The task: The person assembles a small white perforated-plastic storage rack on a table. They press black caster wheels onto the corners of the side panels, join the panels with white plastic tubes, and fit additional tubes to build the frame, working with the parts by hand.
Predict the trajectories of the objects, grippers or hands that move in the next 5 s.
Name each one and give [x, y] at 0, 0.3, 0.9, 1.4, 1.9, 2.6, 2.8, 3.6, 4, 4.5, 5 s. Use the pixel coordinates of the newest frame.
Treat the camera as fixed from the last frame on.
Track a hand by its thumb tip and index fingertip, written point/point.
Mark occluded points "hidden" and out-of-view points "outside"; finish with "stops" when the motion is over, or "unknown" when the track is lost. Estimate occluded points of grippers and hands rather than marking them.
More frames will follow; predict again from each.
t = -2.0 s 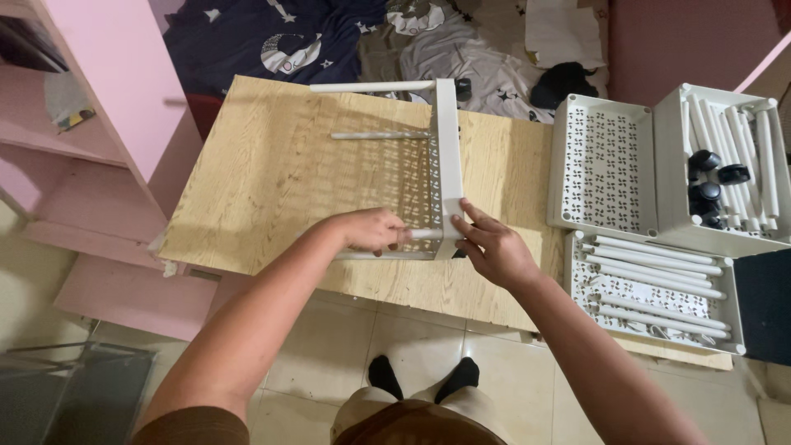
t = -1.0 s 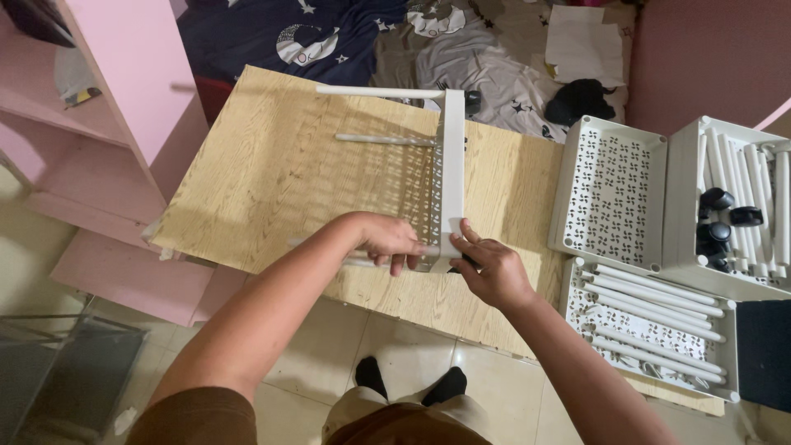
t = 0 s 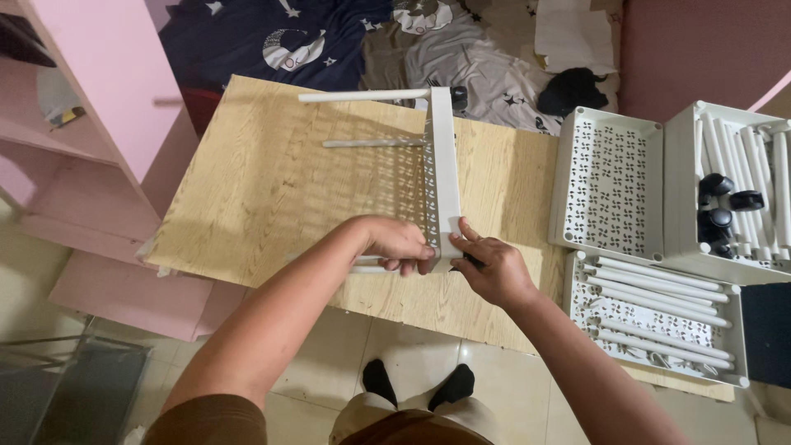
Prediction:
white perforated plastic tray: [609, 183] [609, 183] [609, 183] [609, 183] [609, 183] [609, 183] [606, 184] [623, 174] [653, 99] [431, 71] [282, 102]
left hand: [434, 255]/[420, 272] [432, 262]/[415, 267] [442, 258]/[428, 245] [500, 265]/[493, 215] [596, 276]/[593, 231] [551, 255]/[553, 240] [551, 254]/[553, 240] [561, 244]/[554, 239] [577, 199]/[567, 192] [403, 186]/[398, 179] [286, 206]/[282, 203]
right hand: [455, 264]/[453, 237] [457, 267]/[454, 242] [459, 261]/[456, 231] [506, 269]/[520, 238] [587, 272]/[616, 237] [591, 270]/[585, 257] [589, 267]/[582, 257] [606, 259]/[599, 250] [635, 214]/[628, 206] [469, 183]/[458, 179] [346, 199]/[344, 188]

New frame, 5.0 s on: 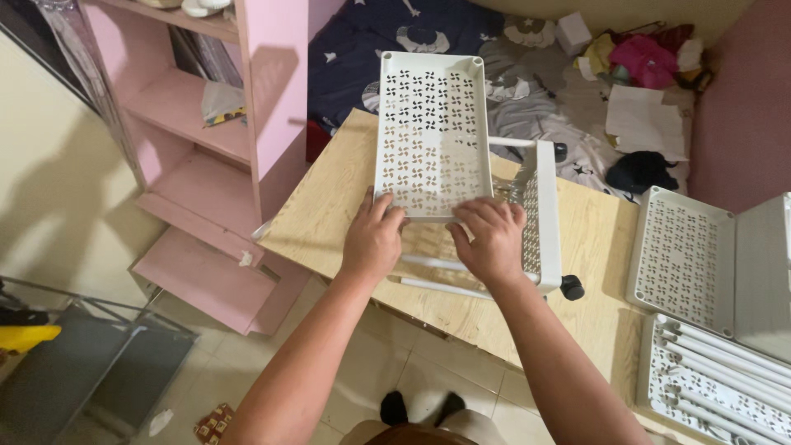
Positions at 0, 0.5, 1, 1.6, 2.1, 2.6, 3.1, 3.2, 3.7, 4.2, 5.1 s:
white perforated rack base with tubes and black casters: [536, 216] [536, 216] [536, 216] [536, 216] [536, 223] [533, 221] [531, 221] [532, 221] [532, 222] [532, 223] [563, 223]
white perforated plastic tray: [431, 136] [406, 156] [384, 191] [395, 199] [399, 202] [394, 198] [400, 196] [404, 196] [405, 196] stops
left hand: [403, 220]/[399, 217] [380, 240]/[378, 235] [360, 271]/[363, 260] [385, 282]/[390, 278] [391, 283]/[398, 280] [403, 278]/[394, 249] [395, 254]/[402, 255] [396, 253]/[402, 258] [400, 257]/[401, 262] stops
right hand: [457, 223]/[459, 213] [442, 233]/[443, 225] [397, 258]/[391, 254] [385, 280]/[384, 264] [429, 274]/[434, 261] [424, 272]/[431, 263] [423, 272]/[429, 264] [423, 272]/[428, 265] [424, 272]/[429, 266] [423, 275]/[427, 269] [434, 270]/[446, 280]

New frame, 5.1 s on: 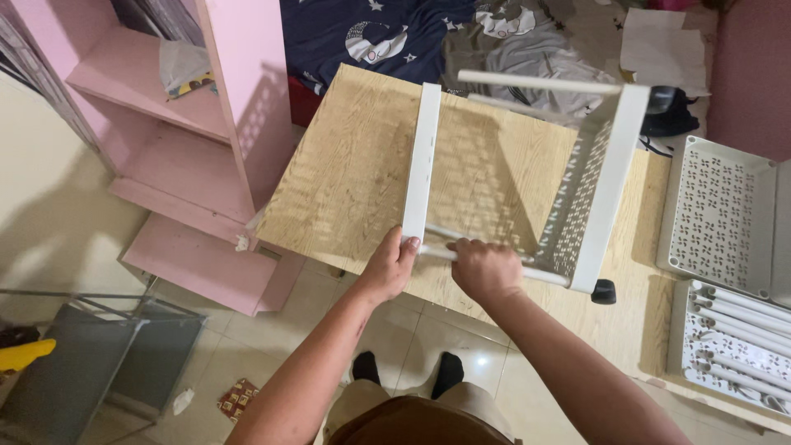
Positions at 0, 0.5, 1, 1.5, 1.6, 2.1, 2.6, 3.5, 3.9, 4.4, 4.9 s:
white perforated rack base with tubes and black casters: [596, 188] [568, 183] [570, 192] [571, 192] [571, 192] [572, 184] [566, 183] [567, 181] [554, 221] [555, 222] [557, 227]
white perforated plastic tray: [421, 167] [419, 173] [421, 173] [429, 181] [429, 184] [415, 211] [412, 220] [413, 220] [416, 218] [414, 217] [409, 215]
left hand: [416, 240]/[412, 241] [419, 242]/[415, 247] [426, 239]/[419, 236] [431, 179]/[418, 170] [429, 158]/[416, 148] [429, 101]/[433, 109] [422, 117]/[427, 128] [427, 115]/[423, 123] [430, 111]/[427, 122] [428, 112]/[424, 122] [423, 112]/[421, 121]
right hand: [451, 248]/[464, 256] [457, 263]/[470, 265] [449, 268]/[468, 261] [462, 231]/[475, 220] [468, 207]/[478, 200] [455, 130]/[467, 109] [450, 135]/[462, 137] [457, 122]/[465, 128] [454, 141]/[470, 148] [454, 131]/[472, 133] [490, 121]/[498, 126]

